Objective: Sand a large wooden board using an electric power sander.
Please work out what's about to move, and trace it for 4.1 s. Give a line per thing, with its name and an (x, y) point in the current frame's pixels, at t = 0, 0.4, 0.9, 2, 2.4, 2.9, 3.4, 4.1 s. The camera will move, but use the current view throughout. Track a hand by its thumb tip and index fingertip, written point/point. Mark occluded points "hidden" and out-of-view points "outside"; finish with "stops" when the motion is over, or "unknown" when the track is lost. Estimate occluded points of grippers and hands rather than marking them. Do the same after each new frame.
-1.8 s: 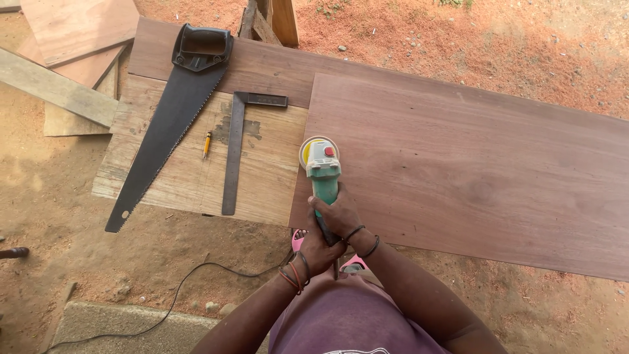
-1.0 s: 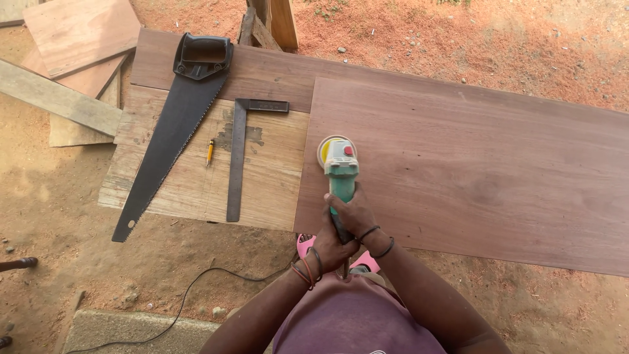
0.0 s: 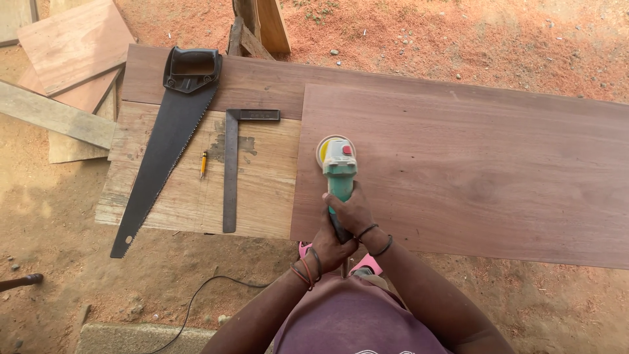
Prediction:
green and silver electric disc sander: (340, 174) (348, 174) (340, 174) (348, 169) (335, 166) (418, 176) (511, 192) (580, 207)
left hand: (356, 240)/(329, 202) (357, 239)/(328, 199) (354, 241)/(325, 203) (361, 232)/(334, 194) (355, 227)/(332, 197) (421, 240)/(393, 198) (505, 257)/(483, 211) (560, 265)/(544, 217)
right hand: (328, 194)/(344, 184) (332, 194)/(345, 184) (325, 197)/(340, 185) (332, 189)/(349, 179) (323, 188)/(339, 176) (401, 193)/(412, 187) (491, 204)/(494, 202) (559, 211)/(559, 212)

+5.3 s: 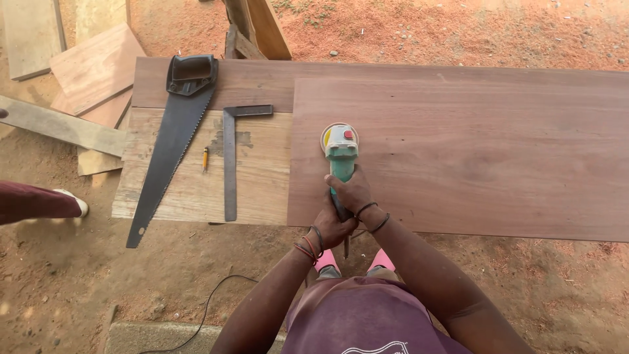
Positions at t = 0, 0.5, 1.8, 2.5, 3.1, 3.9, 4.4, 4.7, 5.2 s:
green and silver electric disc sander: (342, 158) (308, 160) (528, 163) (548, 165) (405, 147) (357, 147) (481, 148) (538, 156) (608, 177)
left hand: (355, 219)/(329, 184) (330, 218)/(307, 185) (521, 226)/(501, 188) (531, 226)/(515, 180) (408, 210)/(387, 174) (376, 206)/(354, 176) (484, 210)/(459, 175) (537, 220)/(512, 177) (592, 238)/(570, 194)
right hand: (329, 176)/(344, 169) (298, 183)/(316, 171) (511, 174)/(512, 173) (530, 173)/(532, 175) (391, 162)/(403, 158) (346, 169)/(360, 159) (466, 164)/(473, 160) (522, 170)/(527, 168) (586, 185)/(585, 187)

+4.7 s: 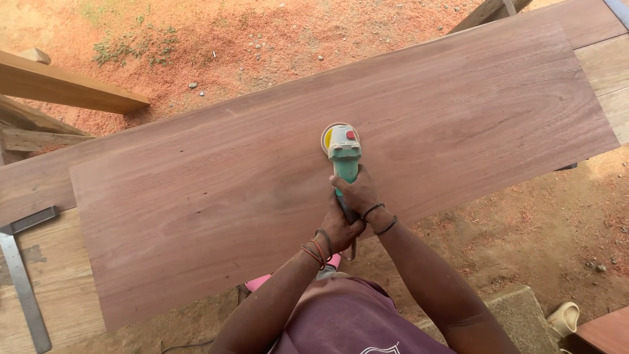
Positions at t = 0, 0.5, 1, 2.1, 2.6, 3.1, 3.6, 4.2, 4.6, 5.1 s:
green and silver electric disc sander: (345, 158) (410, 156) (384, 176) (117, 262) (164, 255) (139, 261) (140, 260) (137, 264) (147, 257) (156, 251)
left hand: (360, 220)/(332, 185) (412, 219)/(390, 181) (387, 245)/(365, 201) (159, 316)/(132, 290) (194, 318)/(162, 286) (176, 319)/(140, 292) (177, 318)/(140, 293) (173, 320)/(140, 292) (180, 319)/(145, 288) (189, 313)/(157, 284)
right hand: (333, 178)/(347, 169) (393, 171)/(401, 168) (369, 191)/(379, 186) (112, 291)/(140, 265) (153, 281)/(178, 261) (128, 291)/(154, 266) (128, 291)/(154, 267) (129, 291)/(155, 265) (137, 287)/(162, 263) (146, 281)/(173, 256)

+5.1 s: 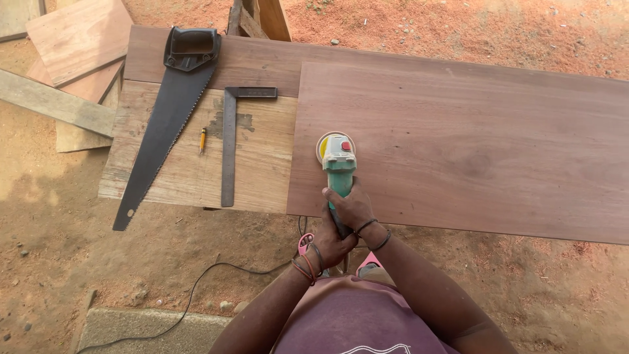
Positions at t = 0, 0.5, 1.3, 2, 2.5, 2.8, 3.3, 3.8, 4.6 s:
green and silver electric disc sander: (340, 169) (420, 179) (554, 196) (516, 183) (414, 163) (360, 159) (297, 157) (379, 170) (555, 193)
left hand: (353, 234)/(327, 198) (426, 246)/(403, 204) (542, 260)/(517, 209) (505, 249)/(485, 199) (415, 229)/(391, 188) (367, 222)/(341, 186) (321, 219)/(299, 190) (392, 231)/(367, 198) (548, 257)/(523, 211)
right hand: (327, 191)/(343, 181) (405, 197)/(416, 190) (535, 205)/(537, 206) (499, 194)/(502, 194) (400, 180)/(410, 175) (346, 177)/(359, 171) (288, 182)/(305, 171) (367, 189)/(381, 179) (537, 206)/(540, 205)

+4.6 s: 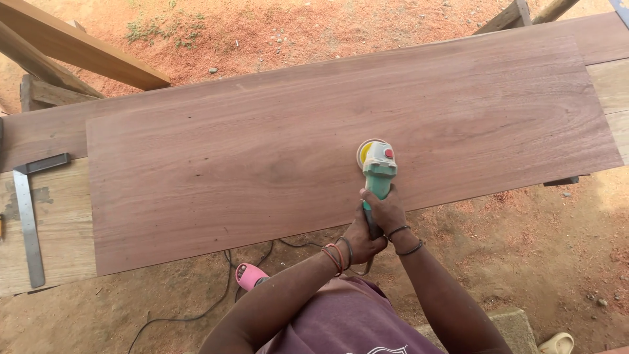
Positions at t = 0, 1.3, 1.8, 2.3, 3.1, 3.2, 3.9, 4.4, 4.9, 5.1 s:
green and silver electric disc sander: (378, 174) (199, 193) (167, 203) (289, 184) (423, 169) (425, 170) (269, 170) (159, 196) (132, 204) (133, 207)
left hand: (382, 240)/(358, 198) (223, 253)/(202, 224) (201, 259)/(176, 232) (310, 245)/(284, 212) (419, 232)/(397, 191) (420, 231)/(398, 189) (280, 236)/(257, 200) (185, 256)/(157, 229) (167, 260)/(135, 236) (166, 262)/(138, 237)
right hand: (363, 191)/(377, 187) (187, 217)/(210, 201) (157, 231)/(183, 211) (278, 206)/(298, 192) (406, 182)/(413, 181) (409, 179)/(413, 180) (257, 188)/(274, 182) (145, 221)/(171, 206) (123, 231)/(151, 212) (123, 231)/(151, 213)

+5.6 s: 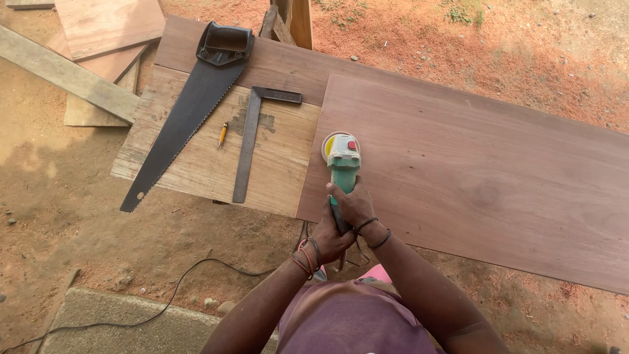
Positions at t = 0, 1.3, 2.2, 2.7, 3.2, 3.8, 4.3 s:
green and silver electric disc sander: (344, 166) (356, 193) (336, 200) (330, 199) (331, 200) (331, 199) (341, 196)
left hand: (354, 231)/(328, 194) (361, 259)/(334, 218) (350, 265)/(321, 225) (345, 266)/(317, 226) (347, 266)/(318, 228) (347, 265)/(316, 227) (354, 261)/(326, 222)
right hand: (330, 184)/(346, 178) (342, 210)/(356, 202) (326, 220)/(343, 208) (321, 220)/(338, 209) (320, 221)/(338, 209) (320, 220)/(337, 208) (327, 217)/(345, 206)

